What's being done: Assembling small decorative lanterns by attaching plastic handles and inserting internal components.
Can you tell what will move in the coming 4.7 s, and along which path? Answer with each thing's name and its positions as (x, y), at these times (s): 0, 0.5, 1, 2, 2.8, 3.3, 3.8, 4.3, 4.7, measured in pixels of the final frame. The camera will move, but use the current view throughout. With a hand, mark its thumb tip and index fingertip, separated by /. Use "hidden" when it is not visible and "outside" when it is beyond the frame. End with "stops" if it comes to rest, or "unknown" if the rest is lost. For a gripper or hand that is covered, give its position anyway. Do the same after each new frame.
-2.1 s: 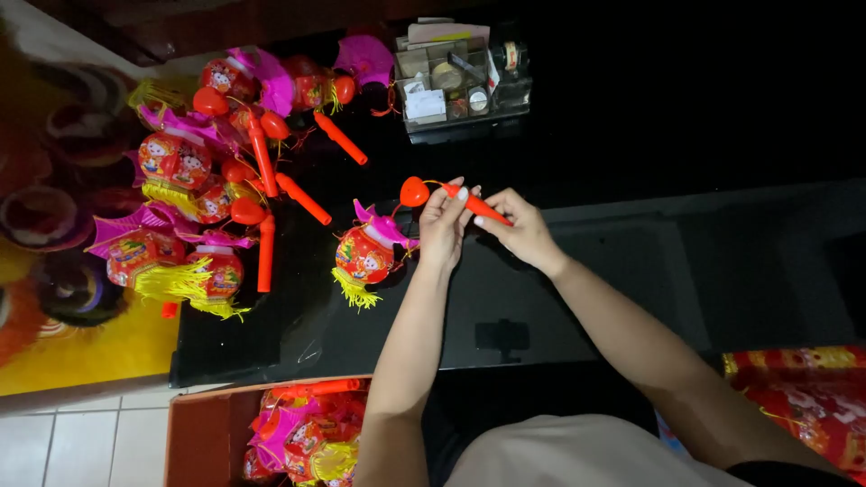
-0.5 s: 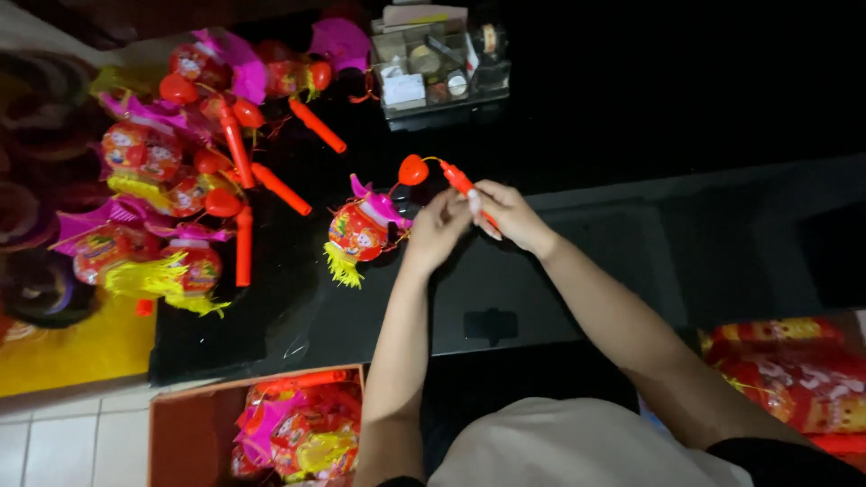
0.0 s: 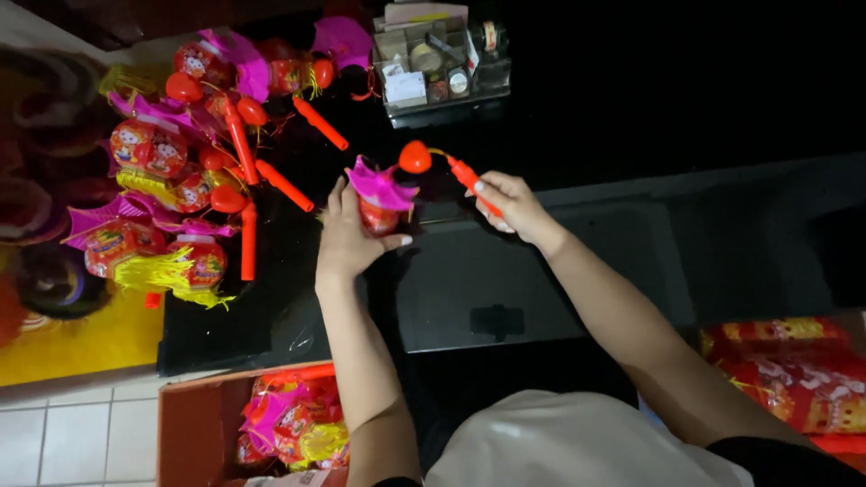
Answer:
red lantern with pink roof and yellow tassel: (377, 207) (432, 216) (464, 233) (457, 234) (454, 238) (489, 298) (487, 271) (430, 239) (408, 243)
red plastic lantern handle with heart ornament: (475, 187) (497, 188) (503, 214) (501, 214) (503, 222) (543, 281) (526, 259) (550, 210) (517, 216)
left hand: (408, 245)/(356, 179) (429, 224)/(418, 202) (457, 251)/(455, 225) (475, 263)/(452, 216) (449, 251)/(427, 208) (456, 312)/(472, 272) (508, 279)/(488, 244) (394, 228)/(440, 219) (422, 229)/(398, 227)
right hand: (478, 185)/(469, 192) (495, 177)/(487, 184) (505, 205)/(497, 208) (499, 213)/(492, 210) (506, 244)/(498, 236) (551, 283)/(546, 282) (527, 249)/(513, 243) (554, 184)/(535, 200) (520, 196)/(495, 206)

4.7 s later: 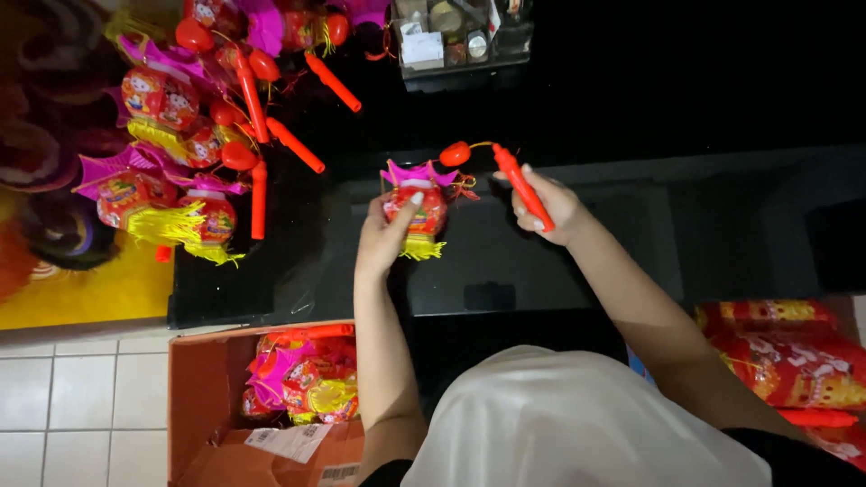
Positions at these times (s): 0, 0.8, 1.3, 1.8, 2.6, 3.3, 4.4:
red lantern with pink roof and yellow tassel: (415, 210) (370, 201) stops
red plastic lantern handle with heart ornament: (524, 188) (497, 187) (490, 180) (492, 179) (488, 178) (490, 181) (483, 173)
left hand: (430, 196)/(405, 194) (492, 176)/(496, 155) (474, 172)/(481, 152) (476, 172)/(481, 153) (470, 173)/(475, 153) stops
right hand: (528, 167)/(502, 177) (497, 173)/(483, 178) (501, 179)/(493, 191) (497, 187)/(492, 176) (516, 172)/(509, 186) (502, 195)/(502, 187) (510, 171)/(520, 202)

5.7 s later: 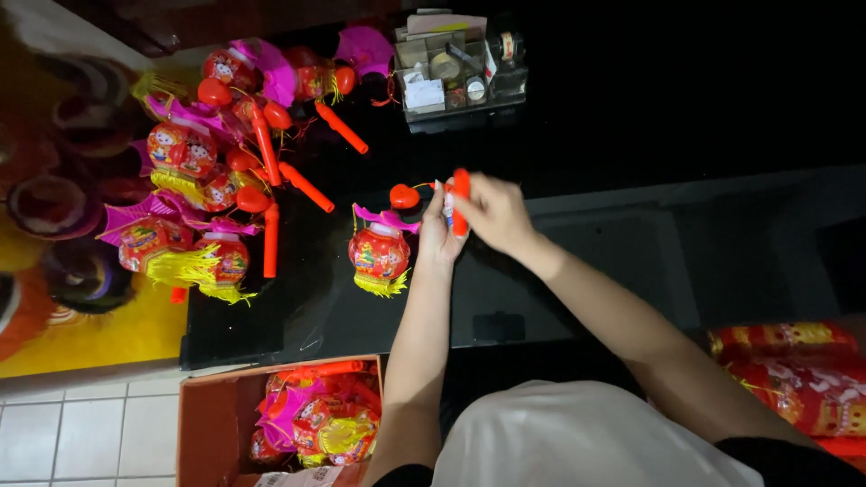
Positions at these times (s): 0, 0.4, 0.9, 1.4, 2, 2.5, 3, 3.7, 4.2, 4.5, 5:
red plastic lantern handle with heart ornament: (460, 203) (465, 156) (460, 203) (474, 178) (494, 172) (483, 208) stops
pair of blue and white batteries: (449, 208) (459, 214) hidden hidden (477, 177) (487, 181) stops
left hand: (439, 181)/(453, 178) (447, 181)/(464, 180) (445, 182)/(457, 177) (428, 182)/(439, 182) (451, 182)/(461, 176) (449, 191)/(454, 181) (451, 189)/(450, 189) (459, 188)/(458, 179) stops
right hand: (451, 197)/(470, 202) (466, 130)/(468, 133) (456, 221)/(462, 198) (479, 190)/(479, 165) (483, 175)/(491, 163) (499, 225)/(497, 221) (499, 222)/(501, 216) (498, 227)/(508, 217) stops

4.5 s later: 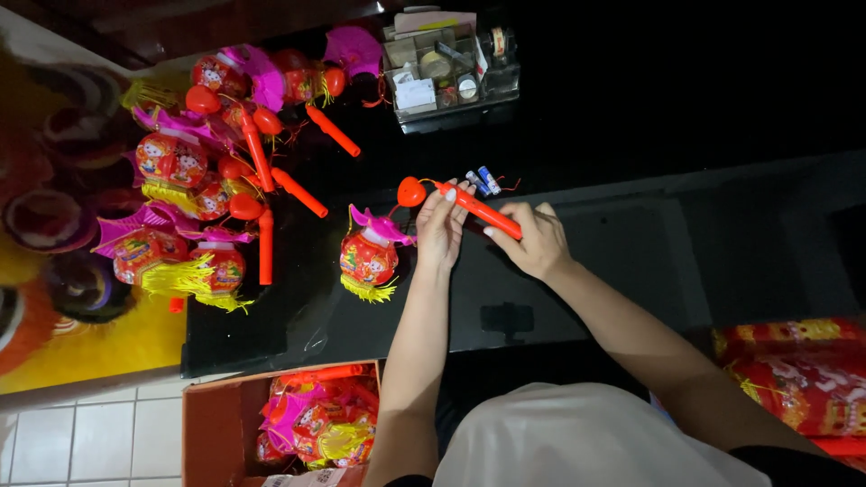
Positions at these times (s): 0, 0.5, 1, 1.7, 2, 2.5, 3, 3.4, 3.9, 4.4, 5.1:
red lantern with pink roof and yellow tassel: (368, 257) (368, 257) (368, 257) (368, 257) (368, 257) (368, 257) (397, 241) (413, 268) (455, 302) (391, 361) (292, 438)
red plastic lantern handle with heart ornament: (483, 211) (483, 212) (484, 210) (484, 210) (486, 209) (490, 214) (495, 214) (509, 240) (506, 292) (408, 336) (318, 405)
left hand: (456, 192)/(454, 181) (457, 193)/(455, 182) (459, 193)/(457, 181) (462, 195)/(460, 183) (464, 196)/(462, 184) (474, 224)/(471, 206) (424, 255)/(379, 205) (379, 259)/(402, 249) (467, 335)/(441, 300) (375, 385)/(356, 365) (295, 412)/(238, 451)
right hand: (491, 233)/(502, 214) (491, 233)/(501, 214) (492, 229)/(501, 212) (492, 224)/(498, 217) (493, 227)/(501, 210) (496, 221)/(497, 214) (502, 216)/(497, 225) (517, 245)/(514, 250) (498, 272)/(493, 266) (422, 351)/(405, 334) (346, 427)/(328, 409)

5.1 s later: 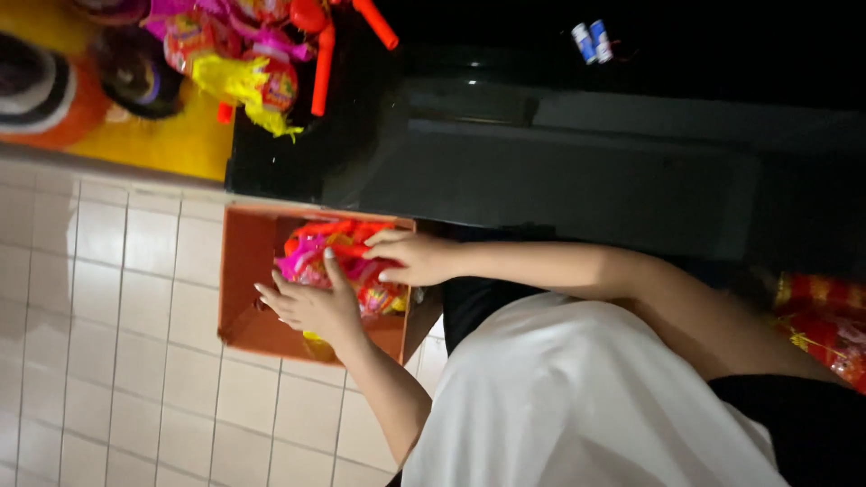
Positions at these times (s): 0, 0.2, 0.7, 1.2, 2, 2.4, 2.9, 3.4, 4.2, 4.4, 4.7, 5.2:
red lantern with pink roof and yellow tassel: outside outside outside outside outside outside (578, 12) (601, 32) (560, 70) (564, 62) (552, 54) (520, 88)
red plastic lantern handle with heart ornament: outside outside outside outside outside outside outside outside (617, 62) (617, 78) (650, 70) (674, 60)
left hand: (332, 252)/(274, 273) (383, 203)/(321, 196) (524, 39)/outside outside (453, 9)/outside outside (548, 48)/(539, 35) (522, 14)/(543, 21) (583, 111)/(580, 72) (593, 127)/(593, 58) (533, 111)/(425, 30) (494, 82)/(489, 34)
right hand: (380, 278)/(365, 258) (460, 153)/(460, 129) (568, 66)/(578, 21) (565, 70)/(575, 35) (564, 69)/(575, 35) (562, 72)/(574, 35) (552, 82)/outside (575, 78)/outside (558, 123)/(580, 53) (582, 71)/(584, 50) (597, 48)/(591, 45) (648, 34)/(621, 52)

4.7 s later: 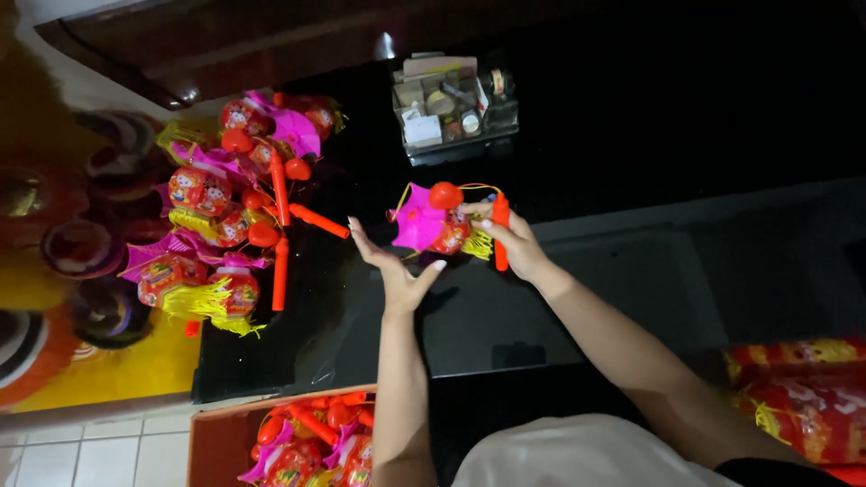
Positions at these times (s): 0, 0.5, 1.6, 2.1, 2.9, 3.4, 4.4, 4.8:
red lantern with pink roof and yellow tassel: (442, 227) (436, 247) (457, 260) stops
red plastic lantern handle with heart ornament: (501, 231) (519, 219) (511, 221) (507, 213) (505, 218) (504, 220) (499, 226) (505, 227)
left hand: (445, 264)/(351, 229) (416, 246)/(405, 213) (433, 260)/(439, 230) stops
right hand: (474, 216)/(471, 213) (508, 197)/(496, 211) (506, 228)/(513, 207) (510, 219)/(501, 215) (511, 219)/(498, 232) (508, 221)/(496, 233) (498, 225)/(492, 230) (508, 219)/(495, 235)

